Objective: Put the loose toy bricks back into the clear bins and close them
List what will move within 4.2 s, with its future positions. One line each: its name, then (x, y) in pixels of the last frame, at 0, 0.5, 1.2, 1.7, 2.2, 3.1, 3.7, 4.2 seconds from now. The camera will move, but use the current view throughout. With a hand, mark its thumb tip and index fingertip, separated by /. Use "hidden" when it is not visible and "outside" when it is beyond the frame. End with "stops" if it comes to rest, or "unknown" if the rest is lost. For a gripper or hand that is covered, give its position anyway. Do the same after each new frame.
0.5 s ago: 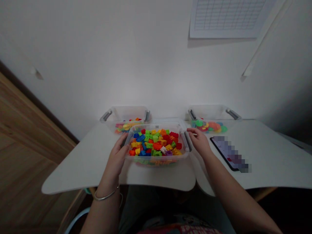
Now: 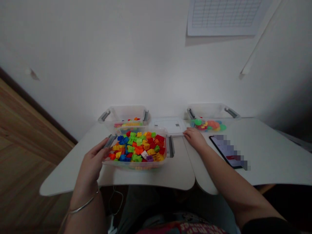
clear bin full of toy bricks: (147, 146) (140, 147) (142, 146) (143, 146) (142, 146) (144, 153) (145, 151) (164, 150)
white lid with long gray handle: (167, 126) (167, 127) (167, 125) (173, 117) (171, 104) (142, 140) (142, 140) (162, 138)
right hand: (185, 135)/(183, 135) (185, 135)/(183, 136) (185, 133)/(181, 131) (190, 122)/(192, 122) (205, 113)/(207, 110) (160, 124)/(159, 127) (162, 126)/(160, 124) (179, 126)/(177, 120)

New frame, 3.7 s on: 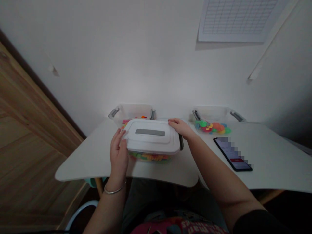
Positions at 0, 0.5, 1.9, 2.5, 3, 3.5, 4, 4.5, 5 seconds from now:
clear bin full of toy bricks: (152, 146) (169, 146) (174, 145) (174, 145) (173, 146) (146, 144) (143, 144) stops
white lid with long gray handle: (151, 135) (169, 134) (175, 132) (174, 132) (174, 133) (146, 135) stops
white lid with two gray tabs: (184, 129) (184, 129) (184, 129) (184, 129) (184, 129) (184, 129) (178, 126) (183, 132) (185, 134)
left hand: (124, 139)/(126, 132) (148, 142)/(146, 134) (154, 130)/(154, 124) (152, 130)/(150, 130) (160, 130)/(155, 123) (171, 137)/(171, 129) (164, 137)/(166, 128) stops
right hand: (169, 123)/(167, 122) (185, 125)/(183, 119) (195, 132)/(192, 123) (197, 131)/(194, 123) (191, 132)/(189, 123) (176, 128)/(174, 122) (192, 130)/(192, 129) (197, 143)/(199, 140) (204, 149)/(203, 142)

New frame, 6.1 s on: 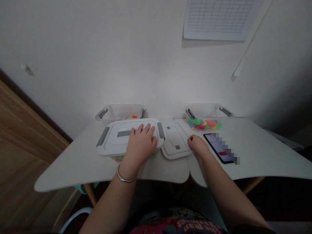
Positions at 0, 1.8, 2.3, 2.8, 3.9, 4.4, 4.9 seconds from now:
clear bin full of toy bricks: (132, 145) (163, 129) (164, 128) (168, 129) (167, 119) (161, 121) (161, 121)
white lid with long gray handle: (131, 135) (163, 121) (164, 120) (167, 121) (166, 110) (161, 111) (161, 111)
white lid with two gray tabs: (174, 138) (195, 122) hidden hidden (194, 125) (188, 122) (181, 119)
clear bin partly filled with colorful toy pieces: (121, 114) (121, 114) (121, 114) (121, 114) (121, 114) (119, 119) (115, 133)
left hand: (153, 137)/(155, 128) (171, 135)/(171, 126) (159, 134)/(161, 129) (163, 135)/(165, 130) (160, 120)/(161, 115) (131, 123)/(133, 119) (125, 140)/(131, 136)
right hand: (189, 139)/(190, 141) (209, 130)/(209, 132) unknown

